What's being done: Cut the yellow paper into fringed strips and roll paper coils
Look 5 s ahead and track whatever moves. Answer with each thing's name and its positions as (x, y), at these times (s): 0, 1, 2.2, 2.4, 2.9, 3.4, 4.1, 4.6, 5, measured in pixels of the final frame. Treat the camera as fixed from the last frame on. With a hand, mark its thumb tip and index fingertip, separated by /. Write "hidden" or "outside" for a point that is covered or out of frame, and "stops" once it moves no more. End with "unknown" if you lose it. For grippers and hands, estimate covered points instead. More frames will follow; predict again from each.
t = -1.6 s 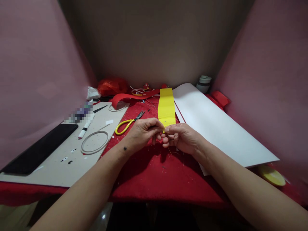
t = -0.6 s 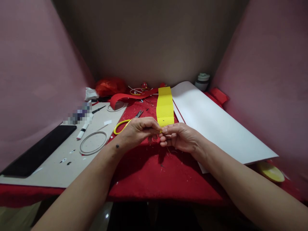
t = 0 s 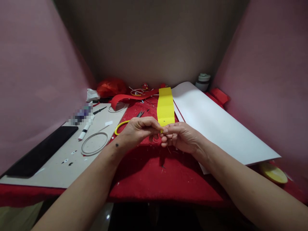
right hand: (163, 132)/(163, 132) (162, 129)/(164, 126) (159, 129)/(161, 131) (161, 127)/(163, 129) (160, 129)/(163, 129) (159, 127)/(163, 129) (162, 126)/(164, 125) (162, 126)/(164, 128) (163, 126)/(164, 128)

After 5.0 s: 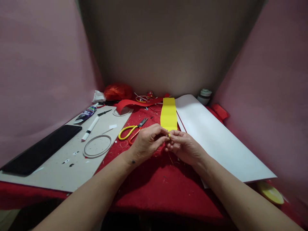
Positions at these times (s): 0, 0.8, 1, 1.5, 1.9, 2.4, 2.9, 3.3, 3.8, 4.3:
left hand: (167, 137)/(169, 138) (167, 137)/(169, 138) (166, 136)/(168, 138) (166, 132)/(165, 133) (161, 129)/(160, 131) (164, 130)/(162, 134) (170, 135)/(169, 135) (169, 136)/(169, 136) stops

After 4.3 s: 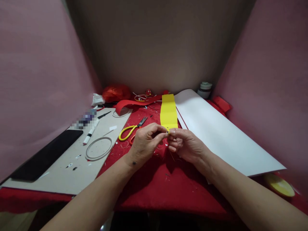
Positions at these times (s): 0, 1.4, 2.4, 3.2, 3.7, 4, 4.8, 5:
left hand: (166, 134)/(168, 134) (165, 134)/(166, 136) (165, 135)/(166, 139) (169, 138)/(170, 135) (171, 140)/(169, 139) (172, 140)/(168, 137) (166, 135)/(165, 135) (164, 135)/(165, 135)
right hand: (170, 133)/(171, 135) (169, 133)/(169, 135) (168, 134)/(171, 136) (172, 133)/(173, 136) (171, 138)/(171, 137) (171, 137)/(170, 136) (170, 136)/(168, 125) (166, 138)/(164, 130)

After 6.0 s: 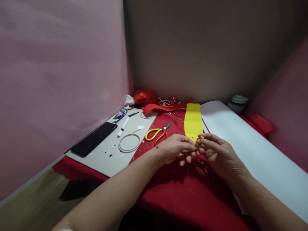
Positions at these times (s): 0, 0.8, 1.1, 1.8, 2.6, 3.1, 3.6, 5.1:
small yellow paper coil: (201, 137) (196, 143) (195, 144) (196, 144) (195, 144) (193, 146) stops
thin white tape roll: (129, 143) (129, 142) (129, 142) (161, 151) (168, 155) stops
left hand: (197, 150)/(196, 151) (134, 130)/(135, 131) (136, 130)/(137, 132) (178, 135)/(178, 136) (192, 145)/(190, 146) (194, 148)/(191, 148) stops
right hand: (201, 140)/(201, 137) (195, 146)/(197, 143) (195, 148)/(195, 143) (196, 148)/(198, 143) (195, 148)/(197, 144) (192, 148)/(193, 145) (191, 148)/(192, 145) (191, 150)/(191, 147)

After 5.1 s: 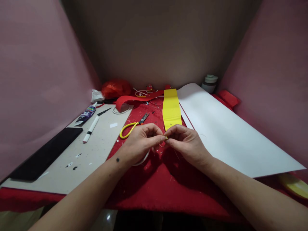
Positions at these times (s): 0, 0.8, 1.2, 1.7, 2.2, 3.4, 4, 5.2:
left hand: (168, 138)/(163, 139) (165, 135)/(162, 136) (163, 135)/(164, 135) (162, 135)/(164, 135) (162, 135)/(164, 135) (163, 135)/(163, 135) (162, 136)/(163, 137) (164, 138)/(164, 140)
right hand: (165, 141)/(165, 137) (164, 137)/(161, 134) stops

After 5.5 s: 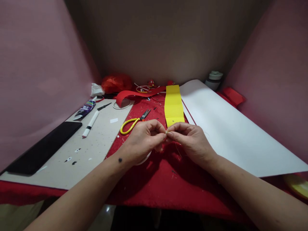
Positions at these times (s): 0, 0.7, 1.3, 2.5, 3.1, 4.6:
scissors with yellow and red handles: (135, 123) (135, 123) (135, 123) (135, 123) (139, 121) (170, 194)
left hand: (166, 136)/(166, 137) (165, 138)/(166, 139) (166, 138)/(167, 139) (165, 134)/(165, 134) (138, 129)/(133, 127) (187, 203)/(198, 216)
right hand: (167, 134)/(168, 134) (168, 136)/(168, 136) (168, 134)/(169, 136) (167, 135)/(171, 136) (170, 135)/(174, 132) (170, 134)/(171, 130)

